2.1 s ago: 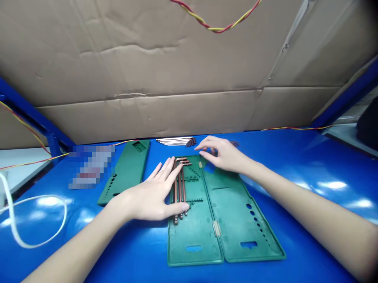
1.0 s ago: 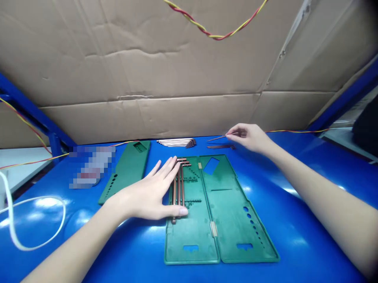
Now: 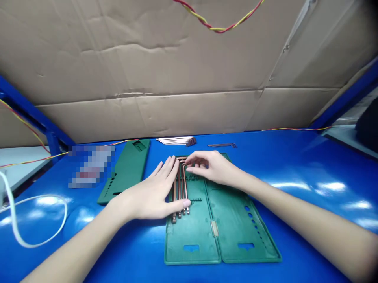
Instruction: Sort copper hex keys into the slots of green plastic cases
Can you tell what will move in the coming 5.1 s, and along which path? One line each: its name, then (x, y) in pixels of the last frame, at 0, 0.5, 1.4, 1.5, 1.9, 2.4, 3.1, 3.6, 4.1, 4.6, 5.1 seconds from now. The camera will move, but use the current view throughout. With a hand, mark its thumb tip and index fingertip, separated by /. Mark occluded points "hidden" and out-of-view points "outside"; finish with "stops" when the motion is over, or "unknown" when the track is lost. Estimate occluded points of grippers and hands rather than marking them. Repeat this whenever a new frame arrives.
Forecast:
slim copper hex key: hidden hidden hidden hidden hidden hidden hidden (219, 144) (220, 138) (202, 168) (191, 185)
left hand: (188, 204)/(179, 161) (190, 202)/(184, 163) (193, 198)/(187, 166) (193, 198)/(187, 166) (187, 191)/(183, 163) (188, 189)/(181, 158) (187, 190)/(183, 159) unknown
right hand: (187, 170)/(185, 165) (191, 166)/(188, 167) (190, 164)/(189, 165) (190, 165)/(189, 165) (198, 186)/(191, 188) (204, 214)/(188, 217) (207, 175)/(196, 173) (228, 145)/(227, 145) (227, 137)/(228, 137) (206, 158)/(201, 154) (191, 177)/(185, 171)

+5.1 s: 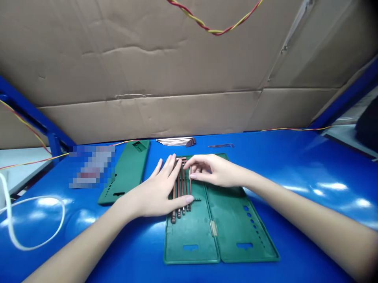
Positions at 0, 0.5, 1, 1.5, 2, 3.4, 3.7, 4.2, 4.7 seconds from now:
left hand: (190, 200)/(183, 161) (190, 200)/(182, 160) (193, 194)/(182, 160) (193, 191)/(183, 160) stops
right hand: (191, 177)/(185, 172) (194, 167)/(190, 168) (194, 166)/(189, 167) (195, 167)/(188, 169) (195, 169)/(186, 172) (207, 214)/(200, 216) (211, 171)/(201, 172) (229, 145)/(228, 146) (229, 143)/(230, 143)

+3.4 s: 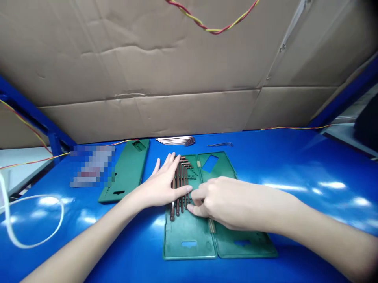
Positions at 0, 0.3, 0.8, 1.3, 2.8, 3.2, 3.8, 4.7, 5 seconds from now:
small copper hex key: hidden hidden (219, 145) (220, 144) (189, 186) (189, 186) (189, 186) (188, 192) (189, 192)
left hand: (192, 187)/(180, 156) (193, 187)/(178, 154) (192, 187)/(180, 154) (192, 187)/(177, 154) (195, 194)/(179, 157) (195, 195)/(180, 157) (194, 190)/(179, 157) (192, 185)/(178, 153) (194, 184)/(178, 154)
right hand: (205, 211)/(198, 214) (209, 170)/(199, 171) (228, 144)/(227, 145) (228, 142)/(229, 142) (193, 166)/(190, 168) (197, 167)/(188, 171) (196, 170)/(189, 175) (209, 204)/(194, 213) (209, 207)/(195, 210)

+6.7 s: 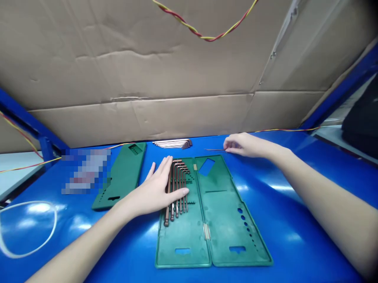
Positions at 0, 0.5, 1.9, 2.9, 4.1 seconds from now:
thin copper hex key: (216, 149) (216, 148) (187, 189) (187, 190) (186, 196)
right hand: (228, 150)/(227, 151) (227, 146)/(228, 148) (187, 173)/(184, 174) (193, 174)/(187, 179) (204, 211)/(195, 218)

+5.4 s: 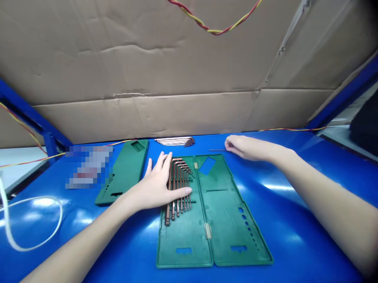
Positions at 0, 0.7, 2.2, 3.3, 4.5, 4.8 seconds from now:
very thin copper hex key: (219, 149) (196, 186) (191, 190) (191, 189) (191, 195) (189, 193)
right hand: (228, 149)/(230, 151) (201, 173)/(199, 180) (191, 173)/(189, 172) (196, 172)/(190, 177) (211, 207)/(197, 217) (211, 202)/(198, 205)

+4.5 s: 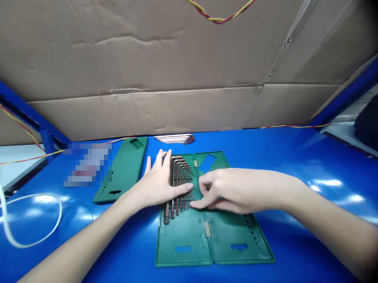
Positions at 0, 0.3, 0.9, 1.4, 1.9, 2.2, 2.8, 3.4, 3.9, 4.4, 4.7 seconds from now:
tiny copper hex key: (223, 149) (223, 149) (220, 148) (202, 159) (193, 191) stops
left hand: (192, 186)/(173, 150) (191, 185)/(172, 149) (187, 184)/(171, 150) (183, 177)/(169, 150) (192, 198)/(174, 154) (194, 197)/(173, 155) (194, 199)/(174, 155) stops
right hand: (211, 206)/(197, 216) (211, 201)/(197, 204) (225, 148)/(227, 151) (212, 151)/(206, 153) (200, 182)/(194, 191) (192, 179)/(187, 176) (197, 174)/(190, 177) (198, 175)/(189, 178) (194, 176)/(191, 180) (194, 178)/(195, 183) (200, 182)/(194, 185)

